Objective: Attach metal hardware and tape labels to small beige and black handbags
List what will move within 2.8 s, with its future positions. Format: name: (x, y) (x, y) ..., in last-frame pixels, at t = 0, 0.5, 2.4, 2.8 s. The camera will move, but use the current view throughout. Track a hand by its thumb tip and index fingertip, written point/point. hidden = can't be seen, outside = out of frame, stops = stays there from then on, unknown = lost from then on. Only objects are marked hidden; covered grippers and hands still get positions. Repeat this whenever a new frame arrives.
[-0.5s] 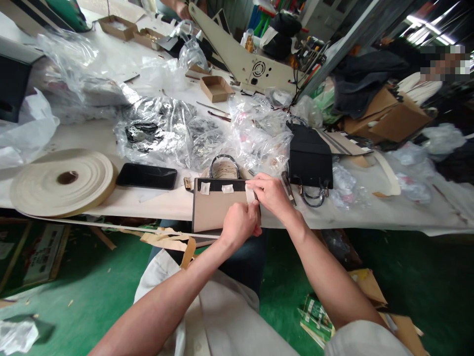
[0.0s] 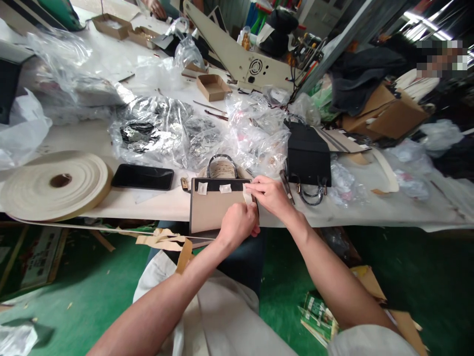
strip of beige tape: (247, 197) (239, 207) (74, 193) (29, 248)
left hand: (256, 203)/(257, 226) (237, 233)/(234, 248) (131, 204)/(137, 220) (97, 233)/(108, 257)

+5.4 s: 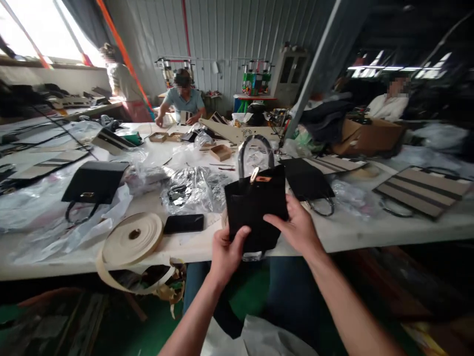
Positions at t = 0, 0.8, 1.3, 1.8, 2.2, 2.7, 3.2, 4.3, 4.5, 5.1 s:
small black handbag with gold clasp: (256, 210) (242, 232) (243, 230) stops
small gold metal fitting: hidden hidden hidden hidden (281, 176) (254, 233) (254, 236) (263, 248) (267, 251) (270, 251)
left hand: (247, 229)/(244, 240) (233, 219)/(218, 220) unknown
right hand: (267, 218)/(275, 197) (289, 189)/(293, 182) (282, 181)/(278, 188) (279, 178)/(279, 182) (283, 180)/(280, 178) (263, 235)/(254, 237) (268, 242)/(255, 233) (274, 255)/(267, 251) (276, 259)/(272, 256) (275, 259)/(271, 247)

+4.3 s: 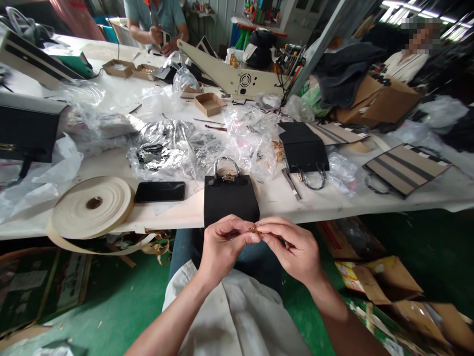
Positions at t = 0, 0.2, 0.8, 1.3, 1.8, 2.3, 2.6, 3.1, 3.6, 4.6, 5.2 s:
small gold metal fitting: (254, 229) (258, 234) (260, 231) (260, 226) (250, 196) (243, 185) (250, 179) (238, 176) (232, 184) (230, 187) (230, 189)
left hand: (262, 238)/(255, 233) (268, 245)/(258, 237) (264, 239)/(260, 234) (258, 228)/(261, 229) (230, 199)/(223, 182) (225, 179)/(218, 180) (212, 172)/(210, 173) (215, 181)/(211, 177) (215, 184)/(213, 178) stops
right hand: (265, 236)/(258, 234) (267, 241)/(263, 239) (265, 237)/(262, 227) (260, 231)/(260, 225) (249, 200)/(246, 196) (244, 185)/(242, 182) (255, 176)/(252, 178) (240, 179)/(231, 174) (235, 186)/(230, 184) (233, 188)/(229, 192) (232, 189)/(231, 194)

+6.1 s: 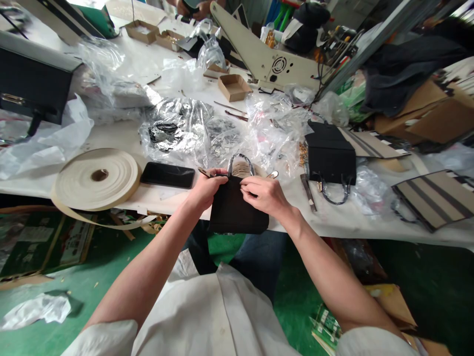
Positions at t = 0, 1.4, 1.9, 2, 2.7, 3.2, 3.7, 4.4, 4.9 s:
left hand: (230, 180)/(228, 174) (234, 178)/(226, 184) (233, 182)/(229, 183) (234, 178)/(228, 182) (235, 177)/(228, 181) (234, 178)/(226, 182) (242, 189)/(228, 181) (236, 183)/(225, 178) (227, 179)/(219, 179)
right hand: (245, 189)/(245, 197) (243, 187)/(243, 194) (244, 188)/(242, 192) (244, 188)/(242, 193) (247, 192)/(240, 195) (246, 194)/(250, 181) (246, 193)/(246, 186) (241, 186)/(241, 180) (295, 161)/(289, 159)

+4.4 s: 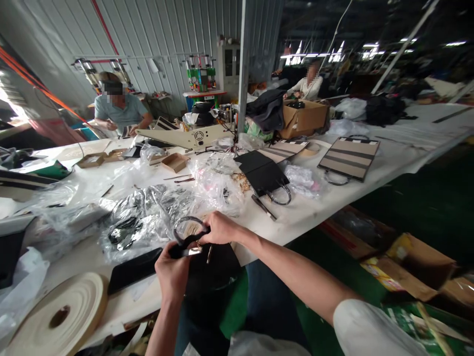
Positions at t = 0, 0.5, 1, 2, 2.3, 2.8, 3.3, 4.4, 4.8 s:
small black handbag with gold clasp: (209, 265) (208, 269) (208, 265) (200, 274) (196, 277) (188, 281) (195, 269) (198, 277) (195, 278)
small metal pin: hidden hidden (243, 188) (187, 274) (190, 270) (178, 265) hidden (243, 188) (208, 254)
left hand: (194, 246)/(186, 245) (187, 246)/(185, 247) (177, 252)/(187, 249) (173, 264)/(183, 262) (171, 267)/(179, 267) (164, 272)/(174, 270) (169, 269)/(174, 267) (179, 262)/(180, 262) (175, 264)/(179, 265)
right hand: (199, 245)/(199, 239) (233, 198)/(231, 198) (245, 197)/(242, 196) (189, 275)/(190, 277) (195, 269)/(186, 268) (176, 268)/(177, 263) (177, 271)/(177, 278) (245, 188)/(247, 181) (209, 257)/(204, 235)

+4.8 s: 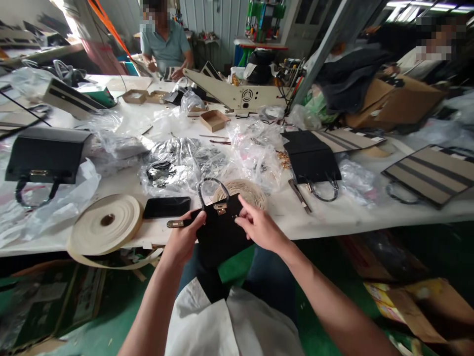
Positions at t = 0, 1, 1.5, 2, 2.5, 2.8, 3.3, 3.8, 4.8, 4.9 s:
small black handbag with gold clasp: (222, 231) (223, 233) (225, 233) (225, 228) (226, 227) (226, 225) (223, 226) (226, 226) (231, 224) (231, 224)
small metal pin: (237, 217) (249, 199) (243, 208) (247, 210) (283, 208) (282, 209) (285, 210) (237, 209) (243, 202) (243, 202)
left hand: (208, 213)/(208, 216) (207, 211)/(206, 214) (211, 212)/(210, 214) (210, 210)/(210, 212) (209, 209)/(206, 214) (209, 209)/(206, 213) (207, 210)/(205, 215) (212, 206)/(209, 210) (220, 205)/(218, 210) (221, 207)/(220, 210)
right hand: (238, 219)/(236, 198) (249, 194)/(253, 190) (242, 205)/(242, 200) (249, 210)/(242, 201) (285, 212)/(279, 205) (285, 212)/(279, 207) (285, 212)/(281, 204) (240, 207)/(238, 190) (244, 202)/(240, 203) (243, 202)/(240, 204)

